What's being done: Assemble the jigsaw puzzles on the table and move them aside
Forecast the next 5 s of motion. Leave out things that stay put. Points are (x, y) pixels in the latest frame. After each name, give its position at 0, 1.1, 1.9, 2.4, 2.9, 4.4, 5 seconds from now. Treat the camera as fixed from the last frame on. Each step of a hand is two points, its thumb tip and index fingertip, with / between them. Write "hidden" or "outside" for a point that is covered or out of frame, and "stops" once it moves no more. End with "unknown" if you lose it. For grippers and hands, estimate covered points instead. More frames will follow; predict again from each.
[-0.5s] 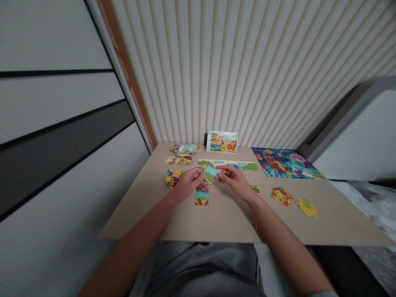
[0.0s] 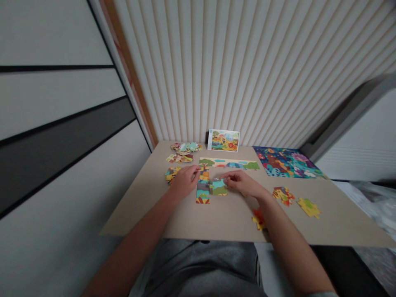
teal and green puzzle piece: (218, 188) (217, 197) stops
orange and yellow puzzle piece: (259, 219) (259, 219) (259, 219) (262, 220) (264, 220) (274, 207) (273, 207)
left hand: (200, 173)/(202, 172) (207, 193)/(208, 178) (207, 195)/(208, 178) (205, 193)/(207, 178) (201, 192)/(205, 184) (197, 214)/(199, 203) (197, 214)/(199, 203)
right hand: (224, 182)/(219, 182) (220, 190)/(220, 190) (218, 192)/(219, 190) (227, 205)/(225, 205) (274, 234)/(270, 228) (275, 222)/(272, 212) (285, 197)/(288, 188)

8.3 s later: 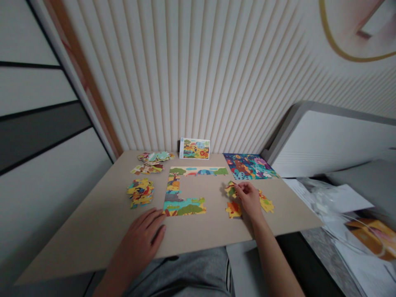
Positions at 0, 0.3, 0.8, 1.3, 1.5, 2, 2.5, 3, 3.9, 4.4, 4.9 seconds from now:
tree-pattern puzzle piece: (230, 191) (225, 193) (220, 195) (220, 195) (220, 194) (226, 185) (227, 179) (227, 176) (223, 188) (223, 178) (225, 178)
right hand: (237, 185)/(238, 187) (230, 189)/(231, 189) (228, 189)/(230, 197) (240, 194)/(238, 187) (224, 202)/(220, 186) (229, 181)/(229, 184) (233, 181)/(233, 180) (232, 181)/(233, 179) (223, 194)/(224, 182) (228, 181)/(223, 177) (228, 181)/(224, 181)

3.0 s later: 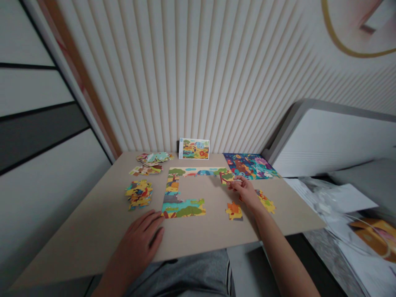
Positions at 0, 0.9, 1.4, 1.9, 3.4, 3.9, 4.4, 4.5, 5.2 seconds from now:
tree-pattern puzzle piece: (226, 177) (223, 188) (223, 178) stops
right hand: (232, 181)/(233, 180) (222, 195)/(224, 182) (228, 182)/(223, 178) (228, 182)/(223, 181) (253, 199)/(250, 196) (246, 201)/(243, 198) (243, 203)/(242, 198) stops

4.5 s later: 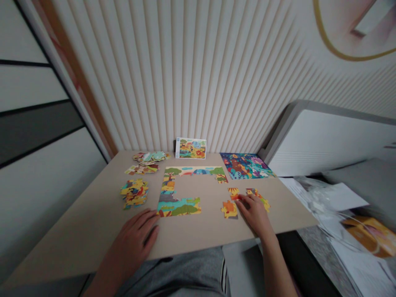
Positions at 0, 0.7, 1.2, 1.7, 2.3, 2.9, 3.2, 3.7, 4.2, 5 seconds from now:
orange and yellow puzzle piece: (230, 210) (230, 210) (230, 210) (229, 211) (227, 206) (225, 205) (225, 204) (225, 201) (228, 202) hidden
yellow puzzle piece with red stripes: (235, 193) (236, 194) (211, 201) (212, 201) (215, 205) (214, 204) stops
yellow and lime puzzle piece: (265, 205) (265, 205) (265, 205) (265, 205) (265, 205) (265, 205) (265, 205) (265, 205) (262, 203) (219, 204)
left hand: (157, 230)/(161, 216) (157, 229)/(161, 216) (157, 229)/(162, 216) (185, 228)/(193, 217) (223, 230)/(225, 216) (220, 231)/(225, 213) (221, 230)/(225, 212) (222, 231)/(225, 216) (221, 232)/(227, 221) (227, 243)/(228, 241)
right hand: (238, 201)/(238, 197) (238, 200)/(240, 195) (224, 202)/(216, 193) (231, 219)/(226, 207) (229, 216)/(224, 207) (229, 214)/(222, 209) (226, 213)/(220, 208) (229, 209)/(224, 204) (260, 206)/(265, 199) (223, 199)/(221, 195)

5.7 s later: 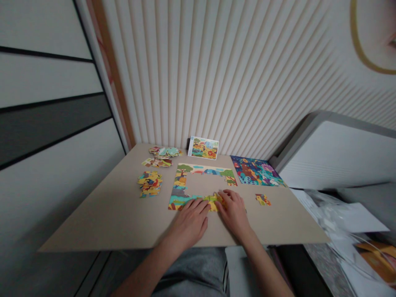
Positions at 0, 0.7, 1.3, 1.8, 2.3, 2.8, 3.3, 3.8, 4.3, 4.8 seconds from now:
right hand: (219, 203)/(217, 194) (237, 214)/(231, 202) (231, 210)/(227, 199) (224, 208)/(220, 197) (224, 210)/(220, 200) (226, 205)/(220, 201) (237, 208)/(234, 202) (260, 200)/(264, 199) (266, 202)/(275, 196) (272, 202)/(275, 202)

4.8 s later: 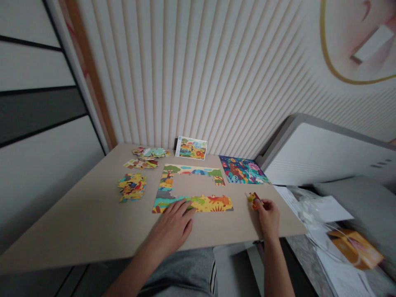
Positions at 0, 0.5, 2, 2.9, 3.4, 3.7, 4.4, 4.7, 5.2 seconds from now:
yellow, brown and grey puzzle piece: (254, 200) (256, 197) (222, 190) stops
left hand: (191, 220)/(197, 212) (190, 220)/(197, 212) (191, 220)/(197, 212) (190, 220)/(197, 212) (190, 220)/(196, 212) (190, 220)/(196, 212) (189, 221)/(194, 210) (178, 227)/(179, 211) (154, 203)/(157, 189)
right hand: (257, 199)/(260, 199) (258, 200)/(259, 199) (227, 190)/(225, 189) (226, 194)/(221, 190) (221, 193)/(222, 189) (221, 193)/(221, 189) (220, 193)/(219, 184) (222, 194)/(220, 186) (222, 197)/(220, 188)

